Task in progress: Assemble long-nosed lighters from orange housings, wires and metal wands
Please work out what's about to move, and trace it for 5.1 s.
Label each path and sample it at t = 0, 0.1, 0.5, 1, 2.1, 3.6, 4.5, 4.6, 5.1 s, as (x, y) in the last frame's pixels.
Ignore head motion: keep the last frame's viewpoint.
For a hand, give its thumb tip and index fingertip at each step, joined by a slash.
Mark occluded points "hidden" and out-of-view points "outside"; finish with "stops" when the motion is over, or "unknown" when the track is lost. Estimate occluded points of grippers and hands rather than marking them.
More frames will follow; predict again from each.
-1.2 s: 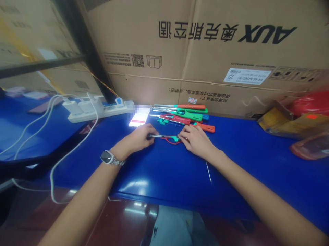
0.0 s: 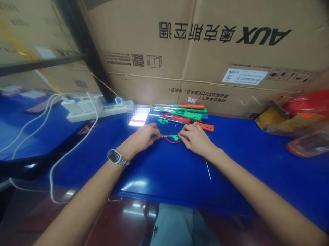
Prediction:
red lighter housing cover half: (180, 119) (180, 119) (180, 119) (180, 119) (186, 120) (178, 136) stops
left hand: (158, 136)/(160, 139) (158, 136)/(160, 140) (159, 136)/(161, 138) (162, 135)/(167, 134) (174, 121)/(178, 113) (163, 137)/(166, 135) (178, 142)/(175, 136) (177, 142)/(175, 136) (171, 142)/(170, 134)
right hand: (179, 135)/(179, 138) (179, 135)/(179, 138) (179, 135)/(178, 138) (186, 130)/(181, 130) (187, 120)/(188, 122) (179, 142)/(178, 136) (182, 140)/(182, 137) (182, 140)/(181, 137) (182, 139)/(179, 135)

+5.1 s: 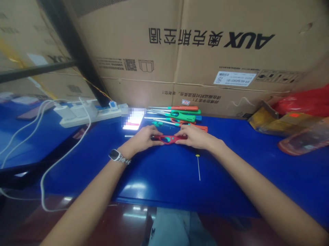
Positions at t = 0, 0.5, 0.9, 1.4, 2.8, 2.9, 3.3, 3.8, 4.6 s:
red lighter housing cover half: (174, 139) (175, 139) (177, 140) (178, 141) (176, 143) (176, 144) (171, 148) hidden hidden
black and yellow screwdriver: (198, 157) (198, 157) (198, 157) (198, 157) (198, 157) (198, 157) (198, 157) (221, 151) (200, 122)
left hand: (166, 145)/(164, 137) (170, 145)/(167, 138) (171, 146)/(169, 136) (170, 142)/(172, 140) (173, 115)/(170, 125) (173, 115)/(170, 124) (181, 118)/(173, 128) (181, 139)/(177, 141) (189, 144)/(180, 141)
right hand: (176, 141)/(173, 137) (176, 143)/(176, 138) (177, 146)/(182, 141) (178, 147)/(182, 144) (173, 134)/(175, 142) (174, 135)/(177, 143) (198, 137)/(204, 144) (203, 140)/(211, 138) (194, 109)/(200, 111)

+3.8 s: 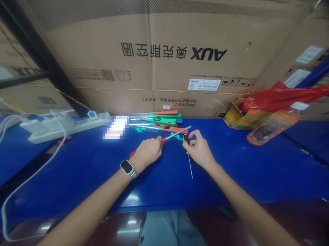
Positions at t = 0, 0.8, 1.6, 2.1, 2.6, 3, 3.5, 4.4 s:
black and yellow screwdriver: (188, 151) (166, 127) (162, 127) (156, 128) (156, 128) (155, 127) (142, 132) (136, 134)
left hand: (163, 143)/(160, 145) (171, 147)/(163, 145) (145, 147)/(148, 140) (146, 149)/(147, 144) (144, 139)/(144, 140) stops
right hand: (182, 142)/(189, 139) (169, 115)/(177, 116) (172, 120)/(180, 122) (168, 124)/(175, 123) (166, 123)/(173, 124) (165, 123)/(172, 124) (162, 124)/(169, 124) (161, 126)/(168, 125)

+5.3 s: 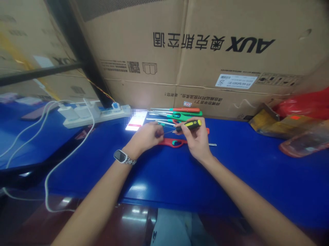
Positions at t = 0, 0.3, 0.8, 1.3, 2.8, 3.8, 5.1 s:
black and yellow screwdriver: (182, 128) (183, 127) (182, 126) (184, 126) (159, 120) (160, 122) (156, 121)
left hand: (161, 136)/(162, 137) (161, 136)/(161, 136) (161, 136)/(161, 135) (163, 134)/(162, 136) (158, 147)/(157, 140) (161, 136)/(161, 138) (160, 147)/(158, 143)
right hand: (183, 126)/(188, 123) (183, 127)/(188, 122) (183, 126)/(188, 122) (186, 123)/(192, 121) (149, 120)/(157, 116) (154, 127)/(154, 124) (151, 123)/(154, 123)

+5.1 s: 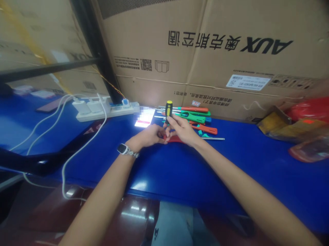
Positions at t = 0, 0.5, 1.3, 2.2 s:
right hand: (164, 119)/(164, 120) (164, 123)/(166, 122) (162, 121)/(170, 120) (164, 122)/(172, 124)

